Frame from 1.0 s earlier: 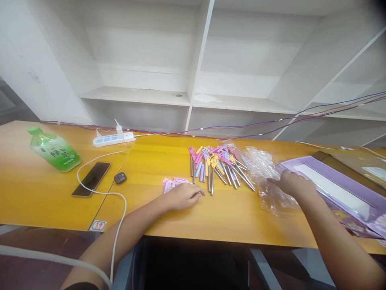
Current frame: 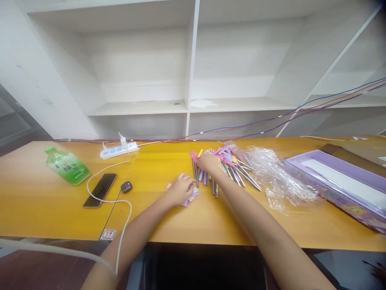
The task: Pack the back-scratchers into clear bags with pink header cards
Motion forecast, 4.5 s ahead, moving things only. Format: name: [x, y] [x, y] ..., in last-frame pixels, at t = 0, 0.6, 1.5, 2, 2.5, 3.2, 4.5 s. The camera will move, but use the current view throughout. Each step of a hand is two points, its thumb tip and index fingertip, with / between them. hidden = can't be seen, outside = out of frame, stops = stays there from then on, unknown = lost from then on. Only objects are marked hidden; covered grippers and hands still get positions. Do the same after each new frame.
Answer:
pink telescopic back-scratcher: hidden hidden [193, 164] [191, 162] [186, 164] [208, 163] [199, 170]
left hand: [193, 187]/[197, 186] [190, 185]/[196, 183] [190, 183]/[194, 181] [198, 182]/[188, 176] [193, 176]/[187, 178] [191, 173]/[191, 170] [191, 176]/[193, 173]
right hand: [198, 163]/[203, 161] [198, 162]/[201, 156] [190, 165]/[193, 166] [189, 167]/[189, 172] [186, 180]/[184, 179] [221, 155]/[218, 162] [215, 157]/[213, 165]

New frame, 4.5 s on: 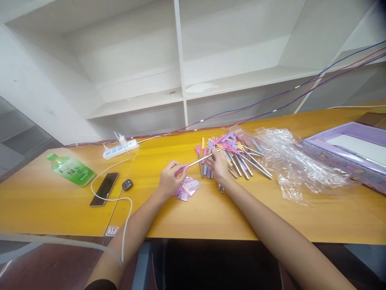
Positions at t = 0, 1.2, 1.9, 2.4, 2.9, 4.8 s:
pink telescopic back-scratcher: [195, 163] [198, 164] [191, 168] [191, 170] [188, 166] [189, 168]
left hand: [187, 169]/[189, 166] [183, 166]/[185, 168] [170, 165]/[175, 169] [173, 167]/[178, 171] [184, 168]/[180, 163] [175, 176]/[170, 177]
right hand: [212, 146]/[211, 155] [217, 142]/[217, 146] [209, 152]/[205, 160] [206, 155]/[203, 163] [197, 157]/[203, 165] [221, 163]/[218, 160]

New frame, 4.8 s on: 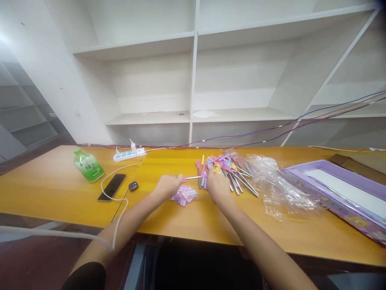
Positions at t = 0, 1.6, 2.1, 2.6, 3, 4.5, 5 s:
pink telescopic back-scratcher: [191, 178] [225, 179] [223, 183] [193, 177] [190, 181] [222, 182] [232, 188]
left hand: [179, 183]/[174, 184] [154, 183]/[148, 184] [153, 184]/[147, 185] [183, 182]/[178, 182] [183, 183]/[176, 184] [153, 176]/[150, 177] [153, 185]/[153, 183]
right hand: [219, 178]/[216, 175] [302, 182]/[305, 185] [294, 182]/[295, 186] [214, 174]/[214, 171] [204, 177]/[206, 172] unknown

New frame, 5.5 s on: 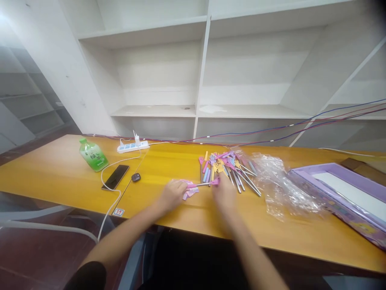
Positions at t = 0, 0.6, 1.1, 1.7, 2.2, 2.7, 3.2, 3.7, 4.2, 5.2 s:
pink telescopic back-scratcher: [200, 184] [194, 190] [188, 186] [184, 182] [184, 182] [183, 159] [195, 163] [185, 150] [183, 155] [196, 164]
clear plastic bag: hidden hidden hidden hidden [264, 171] [232, 152] [210, 169] [193, 157] [190, 157] [180, 163]
clear plastic bag: hidden hidden hidden hidden hidden [234, 152] [233, 168] [262, 158] hidden hidden
left hand: [179, 187]/[179, 188] [179, 195]/[183, 192] [175, 191]/[178, 193] [171, 191]/[175, 189] [172, 191]/[175, 192] [189, 168]/[191, 172] [201, 175]/[197, 179] [187, 166]/[183, 170] [190, 167]/[188, 171] [180, 162]/[178, 165]
right hand: [232, 181]/[227, 179] [229, 190]/[229, 187] [268, 183]/[281, 180] [256, 173]/[267, 172] [263, 170]/[265, 174] [229, 153]/[235, 154] [230, 175]/[228, 172] [271, 155]/[273, 147] [205, 163]/[200, 164] unknown

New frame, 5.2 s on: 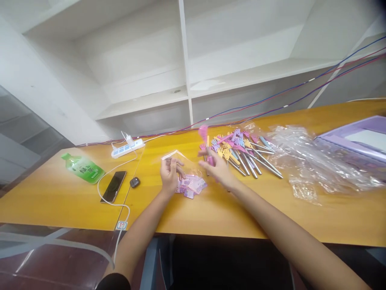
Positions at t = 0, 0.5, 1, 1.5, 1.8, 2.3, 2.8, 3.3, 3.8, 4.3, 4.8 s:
pink telescopic back-scratcher: [195, 156] [204, 160] [203, 160] [207, 160] [202, 166] [203, 166] [201, 166] [191, 166] [179, 158] [179, 153] [177, 150]
clear plastic bag: [175, 160] [171, 156] [176, 168] [168, 160] [164, 161] [171, 159] [177, 158] [170, 156] [154, 153] [174, 150] [170, 144]
left hand: [174, 158]/[174, 161] [195, 173]/[187, 163] [198, 180]/[194, 161] [182, 164]/[173, 154] [183, 165]/[173, 153] [184, 164]/[178, 153] [191, 167]/[185, 157] [182, 159]/[180, 158] [168, 154]/[164, 152] [201, 173]/[196, 167] [193, 170]/[197, 167]

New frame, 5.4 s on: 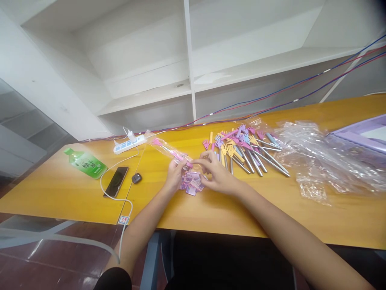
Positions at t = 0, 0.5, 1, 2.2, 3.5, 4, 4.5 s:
pink telescopic back-scratcher: [173, 152] [176, 151] [178, 152] [181, 154] [184, 156] [183, 166] [181, 174]
clear plastic bag: [168, 149] [172, 147] [175, 148] [175, 149] [180, 151] [179, 160] [178, 167]
left hand: [187, 158]/[187, 155] [189, 160]/[189, 157] [190, 161]/[190, 158] [203, 174]/[203, 167] [205, 179]/[203, 170] [180, 154]/[183, 155] [170, 149]/[173, 151]
right hand: [201, 174]/[192, 164] [201, 175]/[195, 171] [201, 178]/[196, 176] [199, 167]/[200, 164] [199, 167]/[204, 179] [197, 171]/[207, 183] [201, 188]/[201, 178]

